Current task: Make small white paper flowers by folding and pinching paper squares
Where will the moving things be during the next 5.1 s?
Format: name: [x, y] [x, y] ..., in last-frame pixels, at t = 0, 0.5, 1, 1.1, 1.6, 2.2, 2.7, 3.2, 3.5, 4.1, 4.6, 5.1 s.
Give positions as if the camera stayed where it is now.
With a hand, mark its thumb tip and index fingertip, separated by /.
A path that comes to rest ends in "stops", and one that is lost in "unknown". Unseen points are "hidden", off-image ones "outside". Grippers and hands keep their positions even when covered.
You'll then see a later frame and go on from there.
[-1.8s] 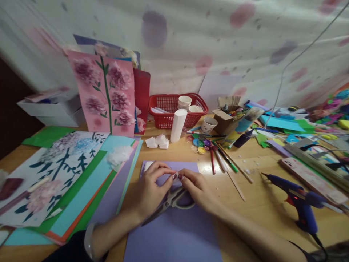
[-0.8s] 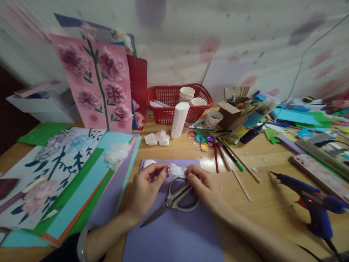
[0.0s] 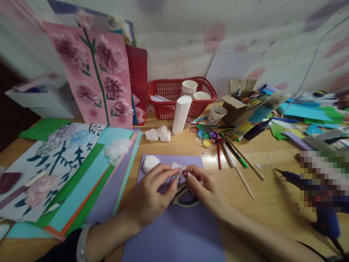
thin white tissue paper squares: [179, 169] [178, 169] [178, 170] [178, 170] [175, 170] [168, 166] [177, 175] [179, 176] [179, 176] [173, 170] [181, 182] [120, 148]
left hand: [174, 180]/[181, 171] [172, 177]/[181, 171] [173, 177]/[180, 172] [176, 181]/[181, 174] [168, 169]/[171, 171] [167, 168]/[165, 171] [175, 181]/[171, 183] [180, 184]/[173, 183] [174, 176]/[178, 179] [159, 160]/[160, 162] [178, 175]/[180, 177] [116, 141]/[118, 141]
right hand: [184, 172]/[182, 181] [184, 174]/[176, 178] [182, 176]/[176, 182] [181, 176]/[179, 183] [182, 179]/[185, 187] [192, 169]/[197, 185] [185, 178]/[184, 190] [185, 181]/[182, 189] [185, 180]/[184, 187] [188, 178]/[190, 187] [184, 180]/[180, 186] [191, 166]/[184, 176]

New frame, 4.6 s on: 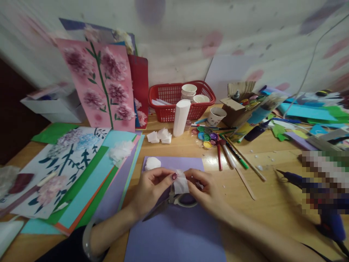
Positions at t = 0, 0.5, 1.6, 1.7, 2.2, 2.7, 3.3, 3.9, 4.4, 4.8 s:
thin white tissue paper squares: [181, 182] [123, 150] hidden hidden hidden hidden hidden hidden hidden hidden
small folded white tissue squares: hidden hidden [193, 190] [192, 189] [185, 174] [182, 168] [181, 178] [182, 184] [181, 183] [184, 179]
left hand: [177, 175]/[179, 177] [120, 143]/[121, 143] [190, 182]/[189, 182] [188, 180]/[188, 181] [180, 168]/[176, 162] [178, 165]/[180, 164] [179, 177]/[171, 179] [193, 197]/[173, 189] [183, 188]/[180, 190] [181, 187]/[178, 187]
right hand: [184, 180]/[180, 186] [190, 166]/[184, 176] [194, 157]/[176, 167] [194, 157]/[177, 167] [186, 170]/[180, 167] [188, 165]/[188, 170] [183, 179]/[191, 187] [181, 184]/[192, 201] [182, 184]/[185, 192] [180, 188]/[184, 191]

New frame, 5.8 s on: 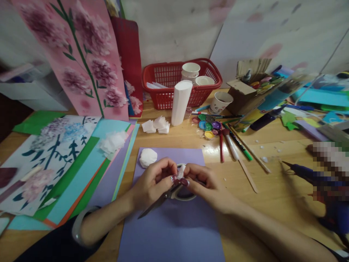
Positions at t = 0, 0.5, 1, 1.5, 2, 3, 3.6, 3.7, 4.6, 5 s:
left hand: [177, 178]/[175, 178] [170, 174]/[183, 170] [172, 173]/[184, 166] [173, 167]/[182, 167] [176, 169]/[182, 169] [170, 170]/[182, 165] [173, 171]/[184, 164] [174, 171]/[183, 164] [175, 172]/[185, 166] [174, 171]/[182, 169]
right hand: [181, 181]/[181, 184] [180, 174]/[181, 179] [181, 169]/[181, 174] [181, 171]/[178, 174] [180, 171]/[180, 176] [181, 174]/[184, 178] [183, 170]/[180, 176] [183, 169]/[180, 175] [183, 170]/[185, 177] [184, 170]/[186, 178]

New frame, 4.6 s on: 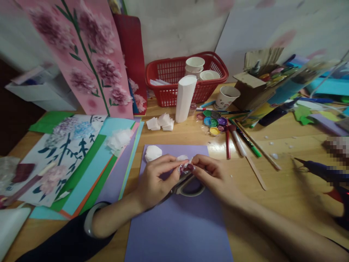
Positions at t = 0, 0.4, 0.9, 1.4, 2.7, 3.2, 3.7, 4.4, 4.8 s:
small folded white tissue squares: [185, 165] [186, 165] [185, 162] [173, 151] [185, 161] [170, 170] [116, 140] hidden hidden
small folded white tissue squares: hidden hidden hidden hidden hidden hidden hidden [196, 168] [185, 158]
left hand: [180, 168]/[190, 163] [179, 167]/[187, 165] [176, 166]/[180, 165] [167, 155]/[167, 153] [185, 169]/[187, 167] [170, 171]/[166, 149] [121, 127]/[120, 129] [195, 169]/[199, 163] [180, 156]/[191, 155]
right hand: [188, 166]/[190, 173] [190, 166]/[191, 174] [189, 168]/[191, 175] [196, 165]/[198, 173] [190, 169]/[192, 177] [190, 171]/[191, 174] [203, 157]/[192, 167] [201, 145]/[191, 155] [190, 161]/[189, 154]

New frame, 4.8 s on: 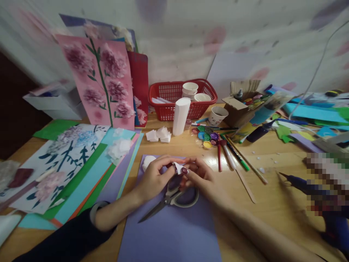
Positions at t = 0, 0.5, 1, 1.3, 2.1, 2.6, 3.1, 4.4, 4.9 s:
small folded white tissue squares: [179, 168] [181, 169] [184, 169] [184, 178] [184, 179] [182, 170] [182, 170] [183, 168] [184, 168]
left hand: [175, 166]/[185, 165] [179, 168]/[182, 174] [183, 172]/[174, 172] [191, 184]/[179, 183] [192, 187]/[179, 182] [178, 170]/[182, 170] [178, 169]/[180, 170] [180, 171]/[185, 169] [163, 154]/[161, 151]
right hand: [183, 170]/[183, 164] [184, 167]/[184, 170] [191, 164]/[194, 169] [188, 176]/[196, 194] [186, 178]/[186, 188] [187, 170]/[184, 177] [185, 170]/[184, 176] [182, 172]/[183, 175] [187, 169]/[190, 175]

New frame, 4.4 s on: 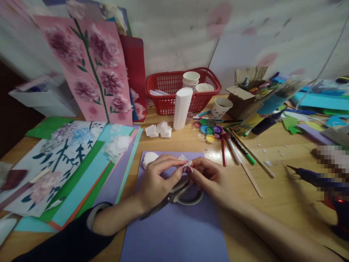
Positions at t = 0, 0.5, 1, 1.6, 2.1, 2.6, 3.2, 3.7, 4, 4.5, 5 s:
small folded white tissue squares: [187, 164] [187, 164] [187, 165] [188, 166] [180, 160] [179, 155] hidden hidden hidden hidden hidden
stack of white paper squares: [152, 131] [152, 131] [152, 131] [152, 131] [152, 131] [152, 131] [152, 131] [147, 135] [152, 138] [179, 151] [200, 164]
left hand: [183, 168]/[188, 166] [164, 150]/[162, 147] [178, 170]/[189, 163] [184, 173]/[190, 165] [168, 152]/[169, 150] [174, 159]/[180, 155] [151, 136]/[153, 121] [149, 137]/[149, 118] [153, 143]/[155, 127] [181, 161]/[186, 131] [201, 166]/[207, 131]
right hand: [186, 169]/[186, 171] [191, 166]/[194, 171] [190, 169]/[184, 171] [188, 169]/[186, 172] [191, 172]/[195, 177] [187, 175]/[180, 170] [187, 175]/[184, 173] [189, 171]/[186, 168] [192, 167]/[188, 164] [197, 163]/[191, 158] [203, 170]/[197, 163]

